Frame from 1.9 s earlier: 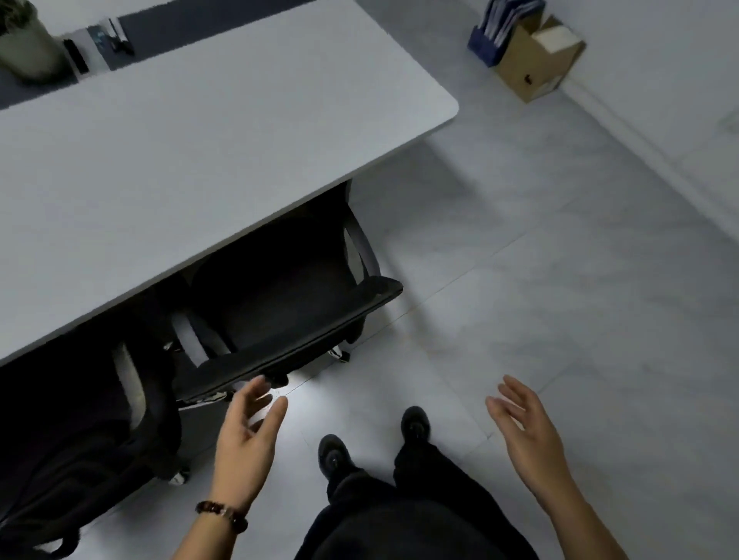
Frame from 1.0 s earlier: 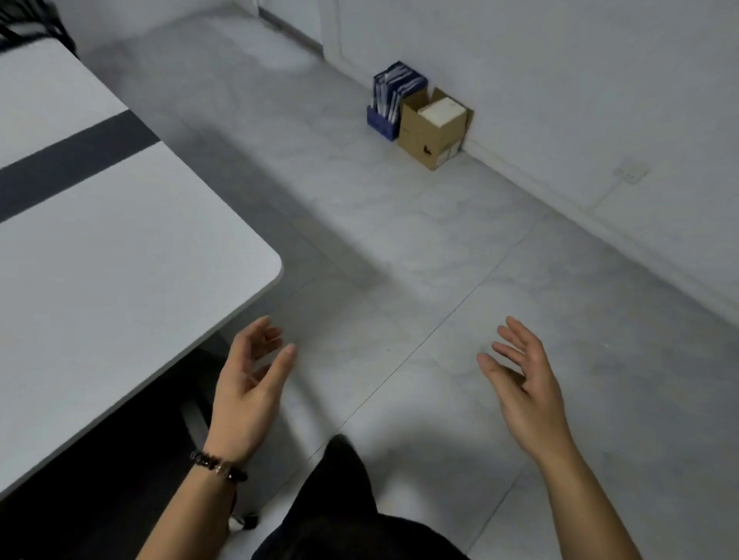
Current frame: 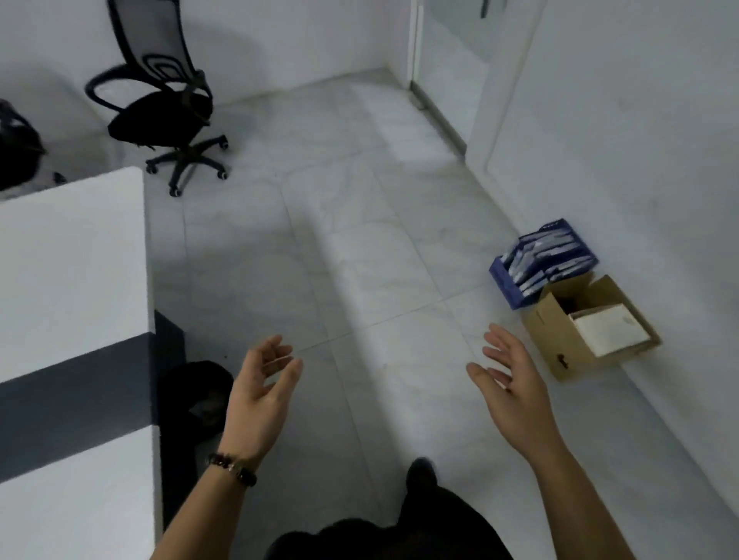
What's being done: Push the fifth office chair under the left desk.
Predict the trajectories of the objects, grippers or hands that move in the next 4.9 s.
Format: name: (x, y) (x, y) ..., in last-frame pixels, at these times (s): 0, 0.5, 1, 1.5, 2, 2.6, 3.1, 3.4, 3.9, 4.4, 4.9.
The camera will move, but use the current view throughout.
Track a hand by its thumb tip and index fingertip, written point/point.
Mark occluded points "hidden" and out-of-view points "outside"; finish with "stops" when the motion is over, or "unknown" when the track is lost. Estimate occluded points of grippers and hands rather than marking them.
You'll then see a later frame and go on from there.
black mesh office chair with black base: (162, 110) (162, 110) (162, 110) (162, 110) (162, 110) (162, 110) (171, 101) (169, 100) (163, 101) (130, 125) (99, 154)
left hand: (295, 361)/(284, 336) (228, 138)/(216, 131) (216, 10)/(209, 5) outside outside outside outside/(157, 5) outside/(159, 6) outside/(161, 11) (123, 19)/(131, 35) (86, 47)/(98, 66)
right hand: (471, 366)/(486, 327) (336, 118)/(337, 94) (297, 19)/(300, 7) outside outside outside outside outside/(136, 2) outside/(131, 8) (103, 17)/(104, 31) (65, 45)/(66, 59)

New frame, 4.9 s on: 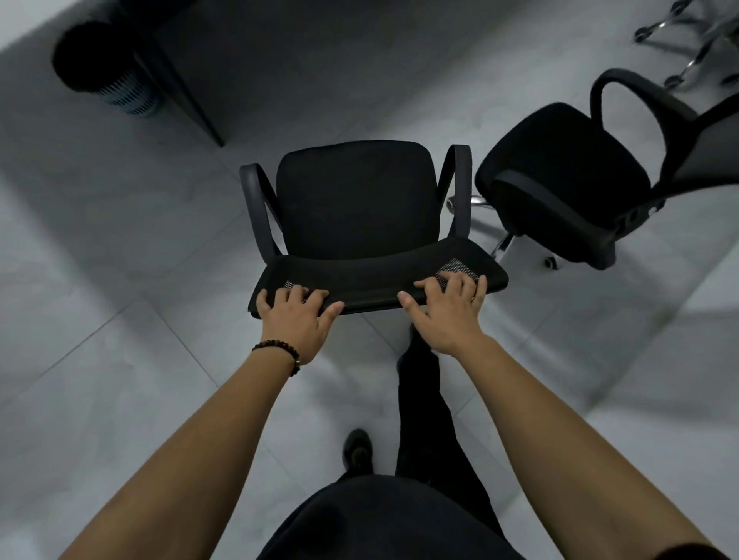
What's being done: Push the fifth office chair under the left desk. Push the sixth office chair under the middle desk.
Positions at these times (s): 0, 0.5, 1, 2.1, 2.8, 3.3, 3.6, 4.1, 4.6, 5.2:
black mesh office chair with black base: (364, 229) (322, 139) (289, 106) (291, 104) (279, 117) stops
left hand: (335, 303)/(322, 295) (310, 128)/(297, 142) (280, 52)/(271, 78) (291, 44)/(277, 67) outside (398, 1)/outside outside outside outside outside
right hand: (406, 293)/(421, 287) (369, 104)/(381, 112) (330, 27)/(345, 37) (338, 14)/(349, 24) outside (623, 86)/(656, 73) outside outside outside outside

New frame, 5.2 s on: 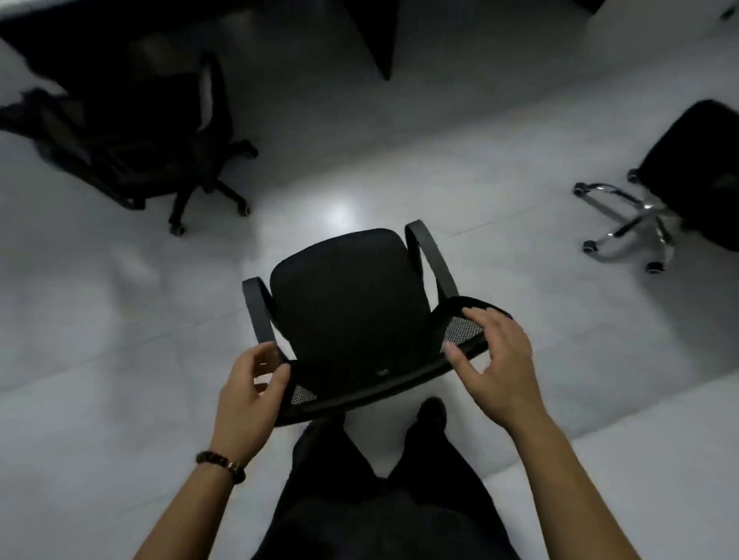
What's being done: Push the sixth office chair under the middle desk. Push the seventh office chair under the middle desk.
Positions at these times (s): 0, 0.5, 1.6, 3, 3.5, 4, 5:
black mesh office chair with chrome base and white tag: (360, 321) (371, 305) (348, 136) (334, 56) (340, 62) (351, 75) (351, 75)
left hand: (284, 364)/(278, 343) (355, 375)/(333, 365) (329, 107)/(312, 126) outside outside outside outside
right hand: (447, 342)/(461, 312) (436, 339)/(441, 324) (391, 84)/(403, 96) outside outside outside outside

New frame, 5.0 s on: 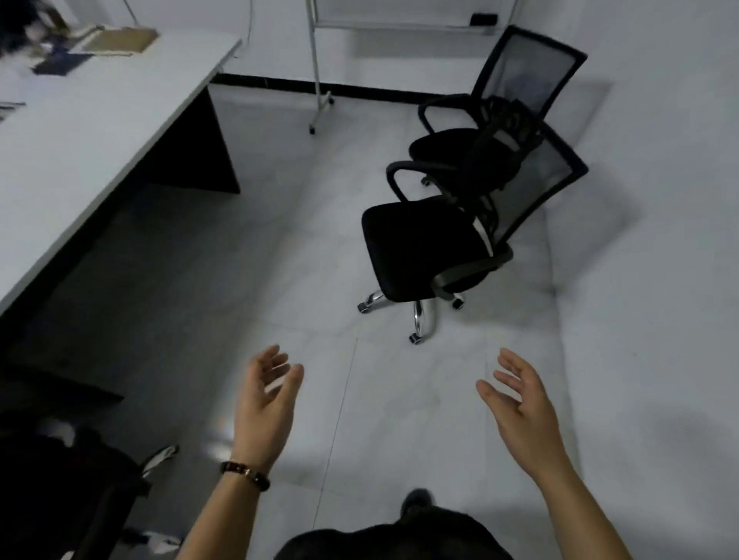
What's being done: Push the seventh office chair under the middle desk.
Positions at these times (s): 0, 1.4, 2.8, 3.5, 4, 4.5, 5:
black mesh office chair with chrome base: (441, 240) (441, 240) (416, 254) (363, 253) (280, 231) (222, 238) (169, 262)
left hand: (298, 367)/(282, 346) (508, 126)/(493, 125) (527, 199)/(515, 220) (451, 203)/(440, 220) (327, 179)/(320, 192) (241, 189)/(236, 203) (152, 225)/(148, 238)
right hand: (480, 384)/(497, 349) (562, 103)/(558, 97) (521, 169)/(507, 175) (449, 166)/(442, 175) (338, 148)/(338, 156) (262, 156)/(265, 164) (189, 186)/(196, 193)

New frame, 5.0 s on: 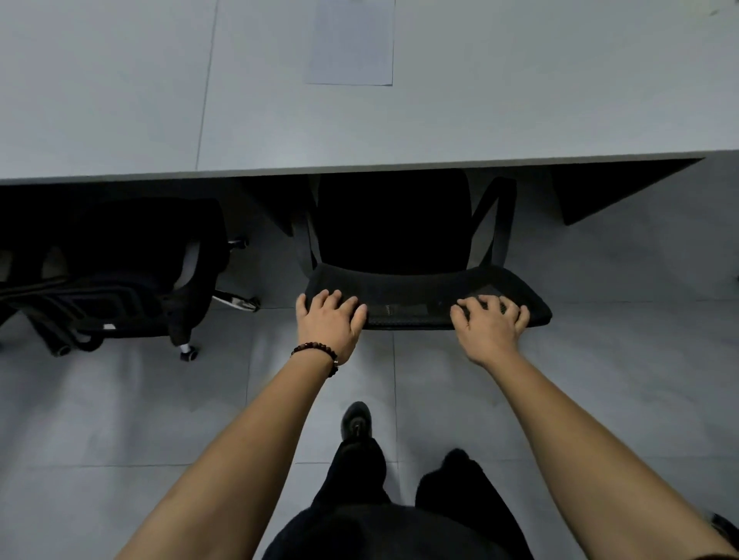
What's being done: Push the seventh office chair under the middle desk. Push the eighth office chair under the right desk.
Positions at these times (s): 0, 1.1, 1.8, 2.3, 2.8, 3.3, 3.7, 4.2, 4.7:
black mesh office chair with chrome base: (400, 248) (359, 265) (358, 266) (359, 264) stops
left hand: (360, 307)/(354, 295) (303, 335)/(307, 332) (301, 338)/(304, 338) (307, 335)/(308, 328) (350, 446)/(353, 425) outside outside outside outside
right hand: (459, 307)/(461, 306) (416, 341)/(418, 329) (410, 345)/(419, 325) (413, 341)/(425, 323) (499, 509)/(513, 484) outside outside outside unknown

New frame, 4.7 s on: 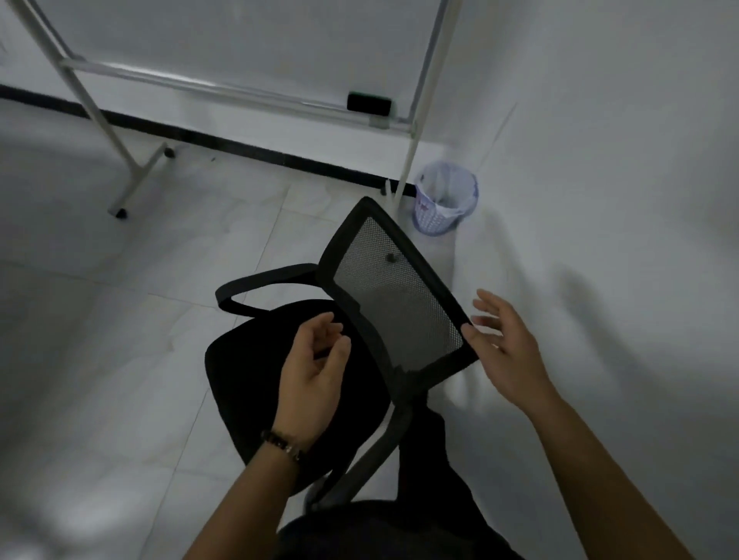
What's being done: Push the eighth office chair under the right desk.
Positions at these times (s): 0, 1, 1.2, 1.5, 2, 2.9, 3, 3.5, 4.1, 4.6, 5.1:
black mesh office chair with black base: (341, 364) (286, 393) (250, 409) (216, 431) (139, 494) outside outside outside outside outside outside
left hand: (344, 342)/(336, 314) (392, 369)/(374, 369) (338, 438)/(325, 438) (291, 524)/(270, 525) outside outside outside outside outside outside outside
right hand: (464, 326)/(475, 293) (370, 298)/(360, 291) (331, 360)/(331, 339) (287, 428)/(282, 390) (160, 557)/(171, 497) outside outside outside outside outside outside

